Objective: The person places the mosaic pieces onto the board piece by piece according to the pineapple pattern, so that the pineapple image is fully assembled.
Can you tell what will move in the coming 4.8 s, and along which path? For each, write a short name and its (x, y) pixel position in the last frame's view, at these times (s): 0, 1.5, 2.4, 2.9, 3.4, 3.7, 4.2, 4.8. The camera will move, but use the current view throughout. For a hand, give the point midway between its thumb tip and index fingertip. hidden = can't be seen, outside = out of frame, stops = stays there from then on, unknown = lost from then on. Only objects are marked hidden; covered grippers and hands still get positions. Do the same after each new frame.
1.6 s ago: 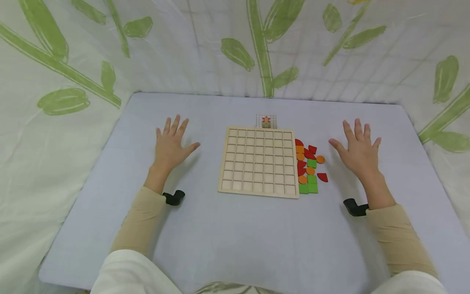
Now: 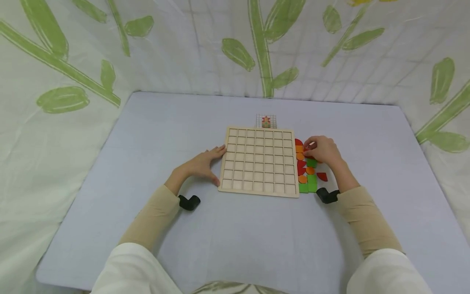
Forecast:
red triangle mosaic piece: (307, 149) (275, 142) (261, 141) stops
right hand: (302, 151) (273, 139) (259, 140) (259, 139) (260, 139) (272, 135) (312, 137) (312, 148)

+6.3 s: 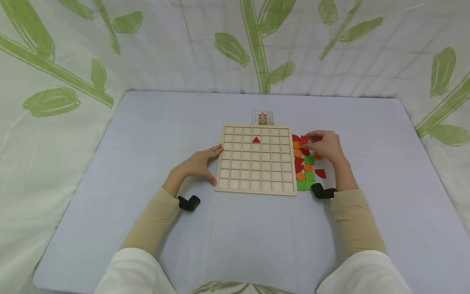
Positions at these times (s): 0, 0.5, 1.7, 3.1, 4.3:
red quarter-circle mosaic piece: (304, 140) (276, 143) (247, 146) stops
right hand: (302, 140) (272, 144) (243, 148) (244, 145) (300, 139)

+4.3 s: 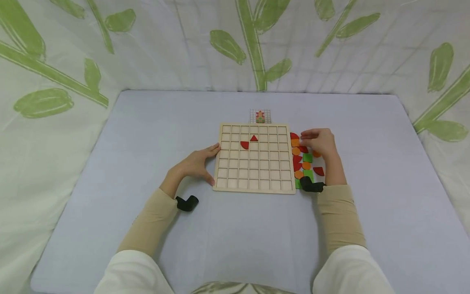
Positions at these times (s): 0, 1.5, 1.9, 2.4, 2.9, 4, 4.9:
orange square mosaic piece: (295, 143) (295, 143) (293, 136) (270, 139) (258, 144) (254, 145) (254, 146)
right hand: (298, 138) (295, 142) (292, 137) (269, 139) (257, 145) (253, 146) (293, 139)

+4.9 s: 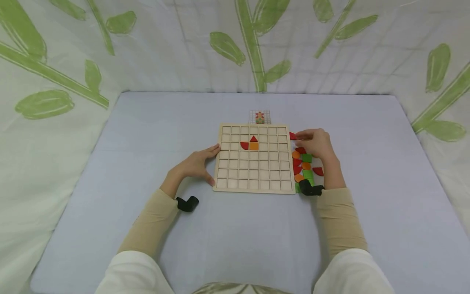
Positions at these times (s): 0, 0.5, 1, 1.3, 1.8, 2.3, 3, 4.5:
red quarter-circle mosaic piece: (293, 136) (293, 136) (295, 137) (297, 137) (279, 139) (266, 144) (263, 145) (263, 146)
right hand: (293, 139) (292, 135) (290, 137) (293, 137) (275, 140) (262, 145) (263, 145) (292, 141)

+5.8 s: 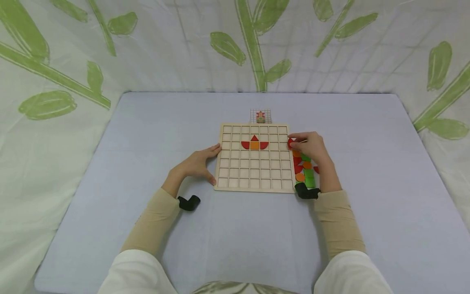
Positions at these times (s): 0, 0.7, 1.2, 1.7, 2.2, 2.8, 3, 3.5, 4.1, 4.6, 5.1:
red quarter-circle mosaic piece: (292, 143) (252, 153) (245, 154) stops
right hand: (287, 141) (248, 154) (242, 156) (243, 154) (243, 154) (286, 142) (307, 141) (316, 153) (315, 155) (314, 153) (309, 149)

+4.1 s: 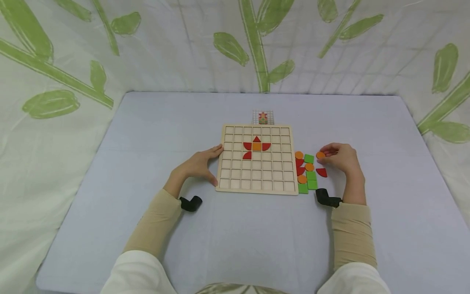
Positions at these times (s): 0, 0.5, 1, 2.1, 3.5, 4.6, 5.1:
orange round mosaic piece: (321, 155) (320, 154) (314, 151) (273, 151) (257, 155) stops
right hand: (317, 156) (317, 155) (311, 151) (269, 151) (254, 155) (296, 151) (316, 171)

